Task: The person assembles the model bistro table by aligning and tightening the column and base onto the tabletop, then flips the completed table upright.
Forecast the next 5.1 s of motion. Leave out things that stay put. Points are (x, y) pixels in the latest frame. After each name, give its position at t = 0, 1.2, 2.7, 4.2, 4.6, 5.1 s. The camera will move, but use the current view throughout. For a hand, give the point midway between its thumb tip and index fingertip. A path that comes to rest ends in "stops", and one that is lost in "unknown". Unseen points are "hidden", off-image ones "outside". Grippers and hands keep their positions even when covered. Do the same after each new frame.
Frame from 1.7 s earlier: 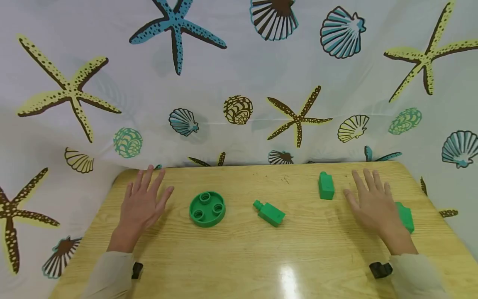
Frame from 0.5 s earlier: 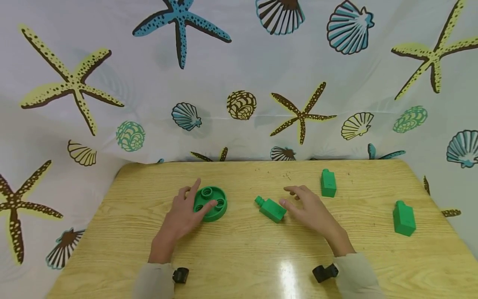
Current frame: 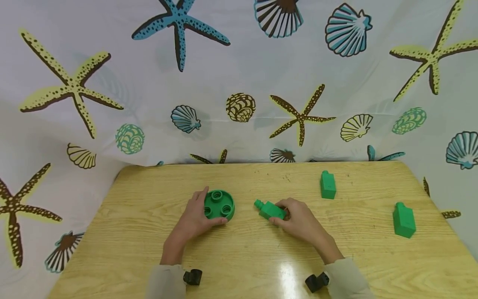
green round stool seat with three sockets: (219, 206) (249, 214) (253, 213) hidden (254, 214) (254, 214)
green square leg with threaded tip: (270, 211) (284, 194) (273, 200) (271, 206) stops
left hand: (208, 197) (234, 205) (236, 204) unknown
right hand: (256, 206) (268, 186) (261, 191) (261, 192) (260, 196) (261, 197)

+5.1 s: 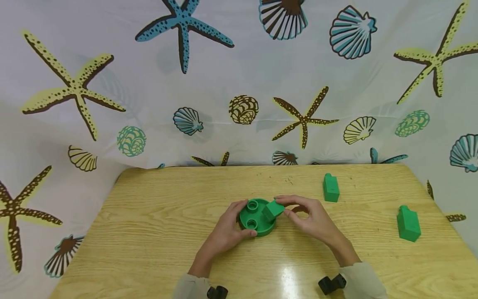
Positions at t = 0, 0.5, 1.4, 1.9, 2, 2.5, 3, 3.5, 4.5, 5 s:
right hand: (264, 200) (261, 204) (253, 200) (250, 199) (250, 199) (256, 196) (261, 199) (263, 201) (258, 203) (261, 200)

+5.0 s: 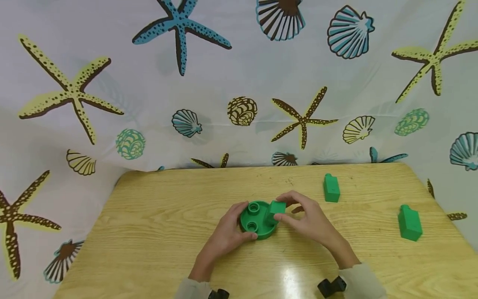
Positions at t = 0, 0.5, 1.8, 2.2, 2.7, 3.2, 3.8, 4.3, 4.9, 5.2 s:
green round stool seat with three sockets: (258, 219) (263, 220) (262, 211) stops
green square leg with threaded tip: (276, 212) (275, 212) (265, 216) (257, 213) (251, 211) (249, 208) stops
green square leg with threaded tip: (332, 189) (332, 189) (327, 186) (323, 183) (309, 188) (295, 195) (282, 202) (278, 206) stops
left hand: (240, 210) (258, 202) (257, 208) (251, 206) (244, 203) (239, 198) stops
right hand: (261, 201) (295, 179) (310, 180) (306, 175) (293, 178) (280, 184) (269, 191) (263, 195) (261, 197) (259, 199)

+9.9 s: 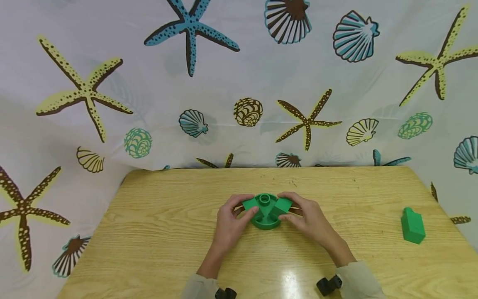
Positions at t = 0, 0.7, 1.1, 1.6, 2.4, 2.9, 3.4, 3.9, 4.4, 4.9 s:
green square leg with threaded tip: (252, 207) (252, 206) (249, 205) (251, 206) (257, 190) (258, 190) (265, 189) stops
green square leg with threaded tip: (280, 208) (280, 208) (280, 208) (283, 206) (269, 217) (263, 214) (259, 212) (258, 210) stops
green square leg with threaded tip: (413, 226) (413, 226) (413, 226) (414, 222) (410, 223) (387, 210) (353, 200) (337, 191) (321, 184) (305, 191)
left hand: (243, 196) (243, 194) (267, 199) (270, 197) (254, 206) (256, 206) (250, 205) (249, 200) stops
right hand: (262, 201) (281, 194) (330, 196) (376, 206) (387, 219) (361, 203) (332, 192) (318, 181) (305, 175) (290, 182)

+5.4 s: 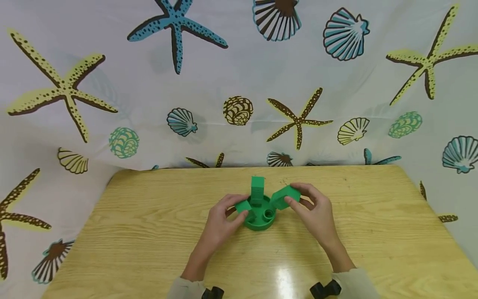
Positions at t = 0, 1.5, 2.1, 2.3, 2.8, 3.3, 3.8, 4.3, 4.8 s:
green square leg with threaded tip: (284, 198) (274, 208) (273, 209) (272, 209) (267, 209) (265, 207) (268, 204) (271, 208) (274, 206)
right hand: (271, 187) (258, 199) (259, 201) (261, 201) (256, 204) (255, 200) (256, 197) (260, 201) (259, 200)

